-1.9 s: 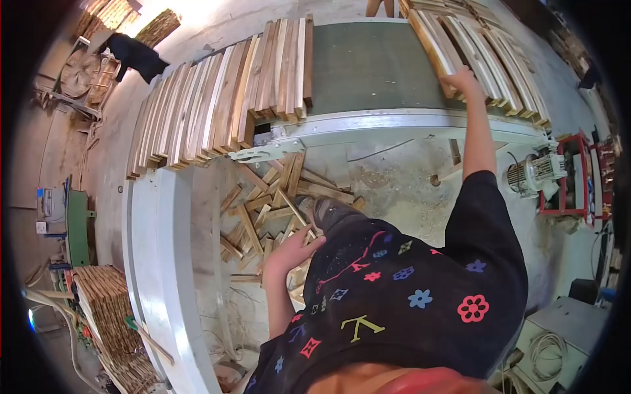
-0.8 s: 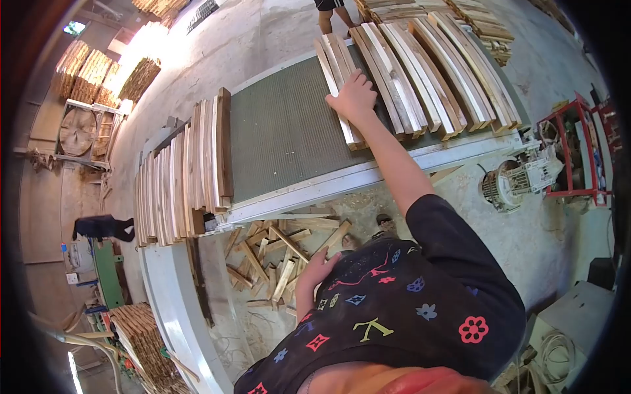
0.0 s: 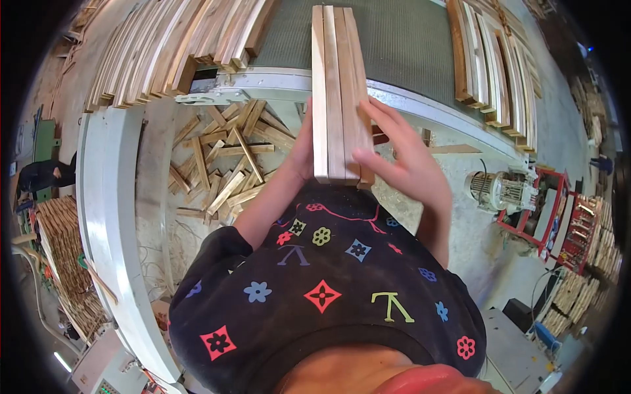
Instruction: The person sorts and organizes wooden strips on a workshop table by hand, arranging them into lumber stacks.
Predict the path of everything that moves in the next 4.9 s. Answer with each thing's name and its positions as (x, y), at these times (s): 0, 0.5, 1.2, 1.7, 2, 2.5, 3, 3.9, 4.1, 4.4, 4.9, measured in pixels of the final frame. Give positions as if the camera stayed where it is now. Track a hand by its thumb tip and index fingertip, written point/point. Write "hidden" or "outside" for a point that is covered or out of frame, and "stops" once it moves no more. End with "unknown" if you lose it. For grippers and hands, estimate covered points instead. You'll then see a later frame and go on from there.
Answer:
bundle of four wooden strips: (338, 94) (346, 66) (337, 115) (336, 124) (337, 124) (340, 117) (348, 115) (328, 113) (266, 57) (333, 100) (323, 121)
left hand: (310, 97)/(363, 105) (300, 53)/(367, 52) (316, 136)/(358, 148) (315, 145)/(356, 158) (315, 143)/(359, 156) (319, 135)/(353, 146) (317, 138)/(342, 142) (289, 128)/(328, 134) (198, 140)/(260, 96) (312, 119)/(350, 122) (303, 141)/(341, 144)
right hand: (356, 156)/(371, 100) (363, 136)/(356, 83) (517, 87)/(504, 75) (548, 131)/(533, 86) (441, 132)/(450, 125) (361, 197)/(363, 180) (384, 132)/(381, 122) (345, 100)/(305, 88) (305, 90)/(311, 26) (333, 106)/(358, 94) (334, 123)/(346, 102)

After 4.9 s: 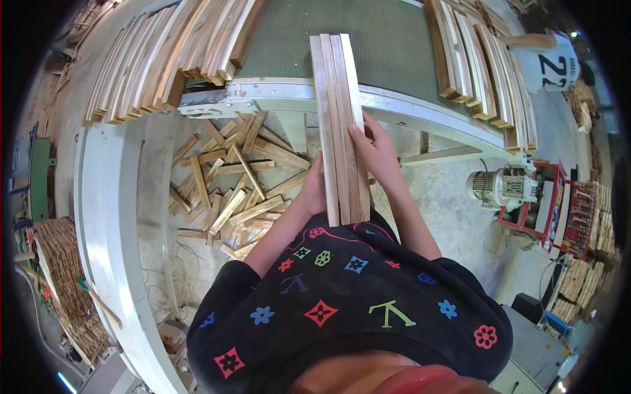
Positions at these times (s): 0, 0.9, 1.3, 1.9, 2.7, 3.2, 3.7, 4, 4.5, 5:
bundle of four wooden strips: (340, 128) (242, 25) stops
bundle of four wooden strips: (450, 49) (450, 49) (450, 45) (448, 46) (358, 119) (351, 129) (361, 135) (357, 124) (356, 123) (363, 115)
left hand: (320, 149)/(357, 151) (226, 190)/(256, 178) (316, 167)/(322, 170) (320, 174)/(327, 176) (336, 132)/(382, 141) (328, 157)/(359, 166) (340, 156)/(369, 161) (336, 144)/(374, 155) (335, 143)/(375, 154) (338, 124)/(368, 134)
right hand: (352, 129)/(360, 109) (335, 19)/(348, 5) (437, 66)/(453, 58) (436, 56)/(454, 53) (372, 166)/(390, 134) (312, 176)/(322, 149) (324, 123)/(346, 94) (396, 120)/(402, 102) (402, 147)/(393, 136) (380, 139)/(378, 116)

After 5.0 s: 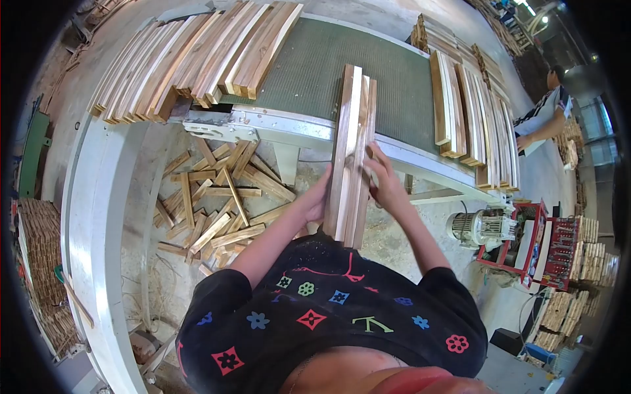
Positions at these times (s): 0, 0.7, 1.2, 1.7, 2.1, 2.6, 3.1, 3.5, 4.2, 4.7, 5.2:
bundle of four wooden strips: (353, 156) (308, 82) (337, 158) (334, 156) (327, 134) (342, 115) (335, 108) (325, 131) (336, 148) (333, 140) (278, 43)
left hand: (329, 162)/(355, 174) (314, 191)/(313, 149) (318, 168)/(348, 176) (315, 182)/(343, 189) (307, 158)/(334, 163) (300, 109)/(348, 105) (304, 102)/(344, 97) (302, 144)/(341, 139) (316, 165)/(348, 165) (318, 166)/(346, 168) (290, 184)/(319, 180)
right hand: (366, 179)/(366, 157) (315, 151)/(342, 94) (348, 168)/(361, 146) (347, 160)/(363, 138) (308, 150)/(338, 112) (389, 162)/(391, 117) (366, 156)/(386, 106) (357, 151)/(361, 133) (356, 160)/(353, 126) (336, 154)/(351, 122) (276, 38)/(294, 22)

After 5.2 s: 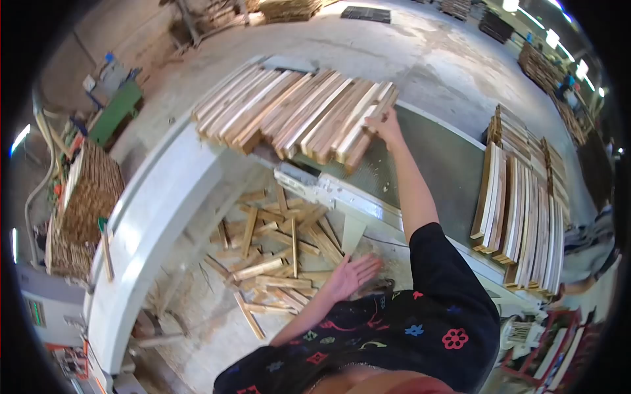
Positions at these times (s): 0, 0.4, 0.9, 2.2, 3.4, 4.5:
bundle of four wooden strips: (367, 124) (355, 129) stops
bundle of four wooden strips: (490, 197) (493, 194) (489, 197) (392, 252) (401, 238) (391, 237)
left hand: (348, 251)/(373, 256) (318, 248)/(343, 252) (378, 259)/(396, 272) (372, 248)/(396, 263) (382, 207)/(413, 216) (372, 246)/(394, 255)
right hand: (366, 121)/(383, 109) (471, 191)/(486, 187) (478, 194)/(498, 187) (400, 261)/(410, 245) (404, 304)/(412, 288) (396, 252)/(404, 239)

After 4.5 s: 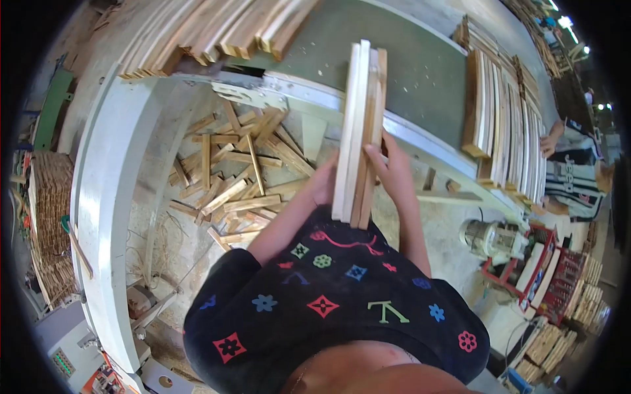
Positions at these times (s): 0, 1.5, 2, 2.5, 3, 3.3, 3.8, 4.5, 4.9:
bundle of four wooden strips: (362, 133) (342, 53) (300, 23) stops
bundle of four wooden strips: (479, 103) (479, 103) (479, 103) (470, 99) (401, 117) (376, 141) (385, 117) (351, 139) (346, 154)
left hand: (339, 146)/(367, 155) (321, 136)/(360, 144) (280, 183)/(285, 176) (359, 172)/(362, 163) (370, 157)/(394, 181) (348, 121)/(389, 139) (349, 86)/(401, 107) (323, 146)/(360, 158) (313, 156)/(357, 173)
right hand: (371, 151)/(378, 135) (324, 38)/(361, 23) (449, 83)/(478, 82) (463, 118)/(489, 121) (395, 183)/(435, 166) (409, 256)/(426, 204) (404, 223)/(445, 173) (351, 174)/(334, 141) (362, 168)/(319, 161)

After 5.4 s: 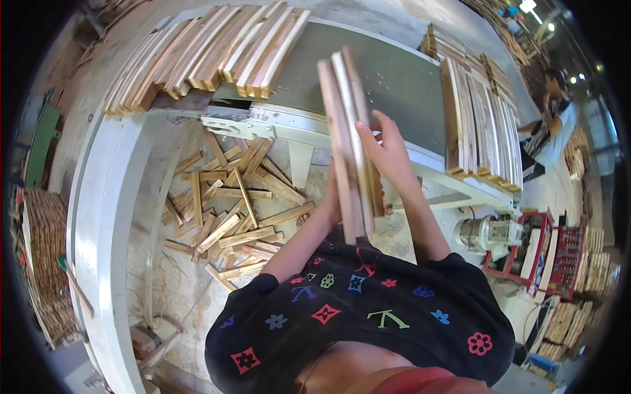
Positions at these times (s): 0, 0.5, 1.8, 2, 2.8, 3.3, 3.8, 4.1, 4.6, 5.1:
bundle of four wooden strips: (352, 143) (343, 165) (338, 160) (342, 161) (342, 159) (344, 152) (327, 109) (277, 66) stops
bundle of four wooden strips: (458, 116) (458, 116) (458, 116) (458, 116) (458, 116) (458, 116) (458, 116) (458, 116) (474, 104) (492, 123)
left hand: (328, 157)/(373, 166) (322, 182)/(354, 192) (314, 177)/(354, 183) (319, 177)/(356, 183) (314, 170)/(352, 174) (332, 170)/(361, 174) (318, 165)/(357, 169) (314, 212)/(310, 210) (265, 225)/(262, 227) (272, 225)/(271, 236)
right hand: (359, 128)/(377, 114) (357, 184)/(365, 163) (318, 190)/(313, 157) (336, 106)/(358, 96) (332, 186)/(309, 164) (357, 115)/(374, 109) (303, 96)/(337, 68) (274, 46)/(292, 43) (437, 158)/(470, 160) (427, 153)/(461, 156)

